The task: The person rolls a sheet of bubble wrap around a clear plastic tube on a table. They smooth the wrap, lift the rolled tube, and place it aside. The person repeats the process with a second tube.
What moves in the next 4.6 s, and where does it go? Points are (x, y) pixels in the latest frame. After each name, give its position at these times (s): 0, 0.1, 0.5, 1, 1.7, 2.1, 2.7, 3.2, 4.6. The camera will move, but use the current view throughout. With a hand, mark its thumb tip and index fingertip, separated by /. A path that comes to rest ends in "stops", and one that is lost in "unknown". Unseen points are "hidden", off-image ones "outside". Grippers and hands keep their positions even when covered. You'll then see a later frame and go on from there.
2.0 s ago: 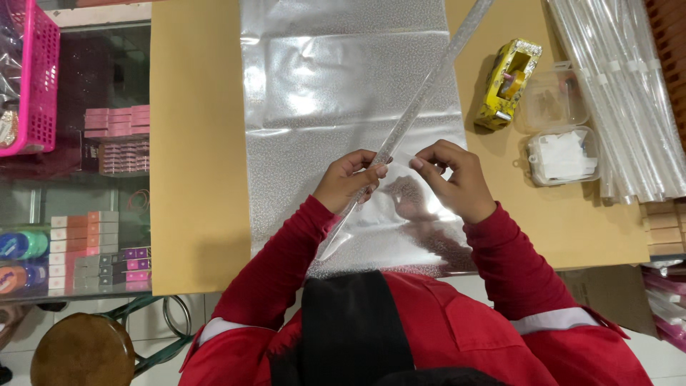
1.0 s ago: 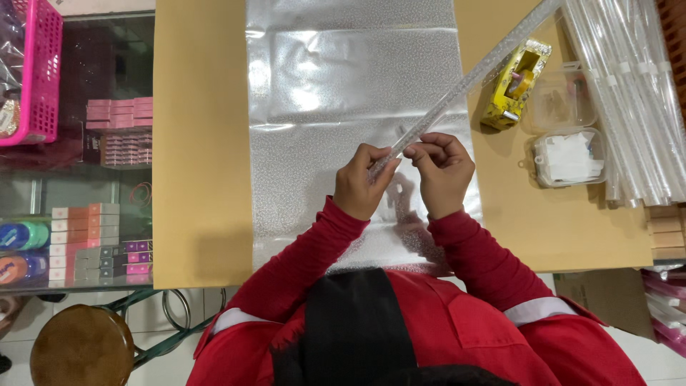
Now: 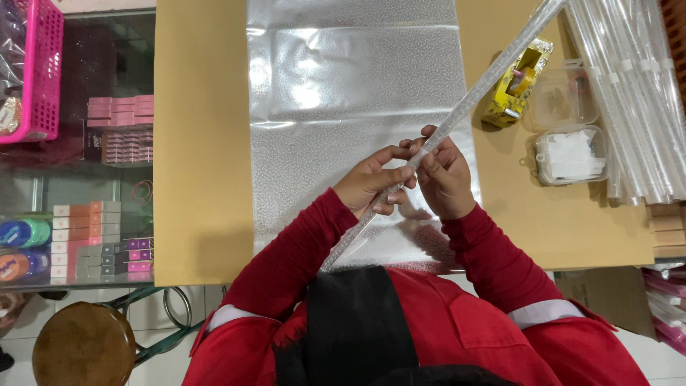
rolled clear plastic tube: (427, 148) (427, 149) (413, 129) (405, 126) (389, 131) (395, 133) (404, 134) (407, 135) (419, 142)
left hand: (411, 172)/(416, 157) (413, 174)/(413, 158) (394, 157)/(396, 138) (391, 152)/(393, 134) (384, 152)/(382, 138) (388, 158)/(388, 144) (394, 164)/(391, 143) (394, 164)/(389, 150) (405, 163)/(405, 154)
right hand: (422, 154)/(422, 129) (427, 155)/(423, 128) (398, 153)/(418, 152) (410, 143)/(412, 148) (415, 150)/(410, 150) (413, 148)/(411, 151) (405, 147)/(408, 154) (403, 146)/(412, 145) (415, 147)/(412, 119)

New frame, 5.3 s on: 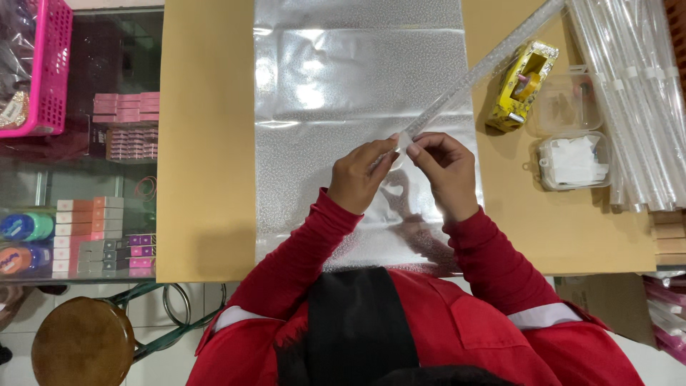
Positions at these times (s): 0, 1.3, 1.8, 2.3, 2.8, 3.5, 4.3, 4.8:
rolled clear plastic tube: (414, 131) (407, 143) (391, 138) (395, 141) (397, 145) stops
small white paper strip: (405, 142) (399, 154) (386, 145) (389, 148) (391, 152) stops
left hand: (393, 153)/(398, 141) (393, 159)/(391, 160) (384, 152)/(381, 156) (387, 156)/(383, 158) (390, 159)/(386, 161) stops
right hand: (406, 148)/(413, 149) (400, 153)/(418, 136) (536, 112)/(531, 120) (525, 113)/(524, 115) (527, 118)/(528, 118) (516, 111)/(513, 122) (505, 137)/(507, 146) (416, 159)/(414, 157)

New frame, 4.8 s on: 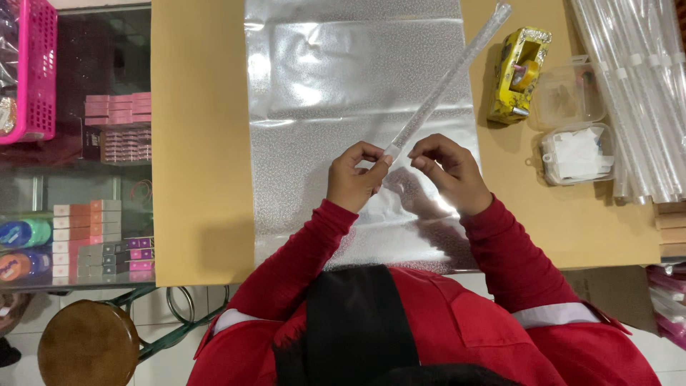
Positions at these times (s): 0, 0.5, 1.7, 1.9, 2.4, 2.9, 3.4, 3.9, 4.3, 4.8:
rolled clear plastic tube: (398, 145) (399, 148) (402, 146) (403, 146) (425, 145) (431, 106) (653, 85) hidden hidden hidden
small white paper strip: (392, 152) (395, 154) (398, 150) (399, 152) (425, 145) (431, 106) hidden hidden hidden hidden
left hand: (386, 159)/(386, 158) (389, 162)/(388, 160) (389, 156)/(390, 145) (388, 157)/(395, 152) (382, 200)/(387, 200) (379, 190)/(381, 220) (348, 191)/(330, 166) stops
right hand: (414, 158)/(412, 155) (402, 159)/(425, 134) (402, 156)/(414, 143) (399, 152)/(413, 144) (437, 113)/(446, 129) (386, 175)/(388, 157) (636, 142)/(659, 133) outside (464, 157)/(464, 141) (442, 138)/(459, 121)

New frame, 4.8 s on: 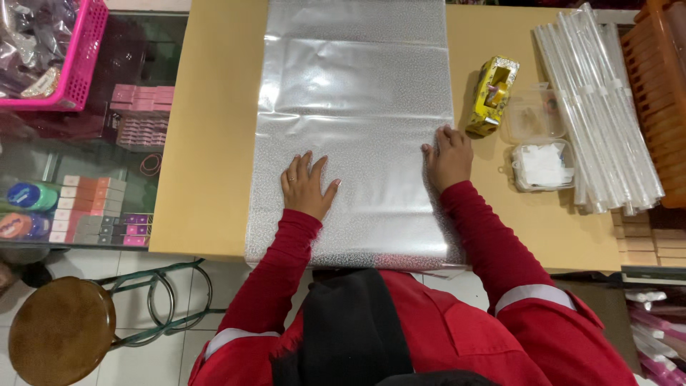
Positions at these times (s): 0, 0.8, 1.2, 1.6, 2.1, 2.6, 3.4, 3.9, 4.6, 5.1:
clear patterned plastic sheet: (356, 188) (354, 181) (352, 182) (353, 183) (361, 200) (374, 221) (371, 218) (356, 210) (354, 161) (350, 138)
left hand: (337, 181)/(323, 160) (335, 180)/(322, 159) (335, 181)/(321, 159) (334, 181)/(320, 160) (334, 190)/(328, 170) (374, 226)/(369, 215) (355, 193)/(347, 151) (307, 206)/(310, 186) (250, 104)/(215, 76) (259, 181)/(255, 178)
right hand: (423, 143)/(438, 130) (450, 155)/(458, 146) (452, 152)/(455, 145) (438, 200)/(441, 198) (455, 187)/(451, 197) (454, 207)/(438, 181) (454, 176)/(449, 178) (465, 127)/(466, 133) (445, 171)/(444, 171) (454, 175)/(451, 173)

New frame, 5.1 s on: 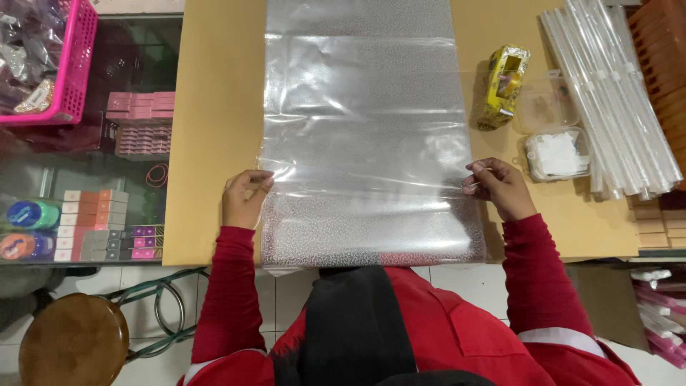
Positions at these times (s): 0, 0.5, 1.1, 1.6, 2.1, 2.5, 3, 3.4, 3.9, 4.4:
clear patterned plastic sheet: (367, 134) (364, 116) (364, 95) (362, 85) (368, 60) (359, 111) (361, 114) stops
left hand: (275, 182)/(271, 179) (269, 170)/(255, 165) (296, 154)/(248, 152) (295, 131)/(252, 131) (350, 129)/(354, 132) (286, 173)/(274, 152) (269, 168)/(255, 156) (278, 165)/(259, 135) (344, 202)/(340, 174) (342, 203)/(341, 178)
right hand: (474, 167)/(470, 165) (386, 202)/(395, 172) (352, 165)/(375, 116) (355, 127)/(350, 115) (462, 54)/(452, 33) (457, 133)/(504, 133) (463, 161)/(475, 148) (469, 152)/(482, 141) (464, 150)/(473, 137) (405, 190)/(410, 170)

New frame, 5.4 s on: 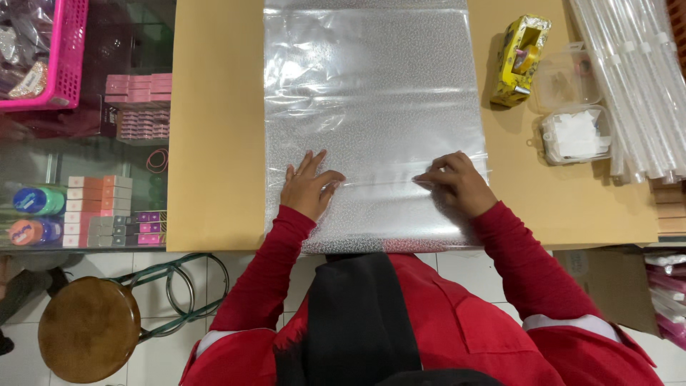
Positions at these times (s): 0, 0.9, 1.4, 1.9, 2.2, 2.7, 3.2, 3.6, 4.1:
left hand: (336, 185)/(340, 183) (334, 185)/(332, 182) (331, 176)/(326, 178) (323, 180)/(335, 183) (332, 189)/(334, 186) (335, 179)/(331, 180) (327, 169)/(322, 173) (318, 174)/(323, 169) (321, 169)/(316, 174)
right hand: (431, 184)/(422, 180) (436, 176)/(438, 174) (440, 171)/(440, 171) (440, 172)/(432, 174) (436, 179)/(430, 174) (439, 168)/(436, 167) (437, 164)/(438, 166) (431, 166)/(435, 162) (433, 174)/(432, 168)

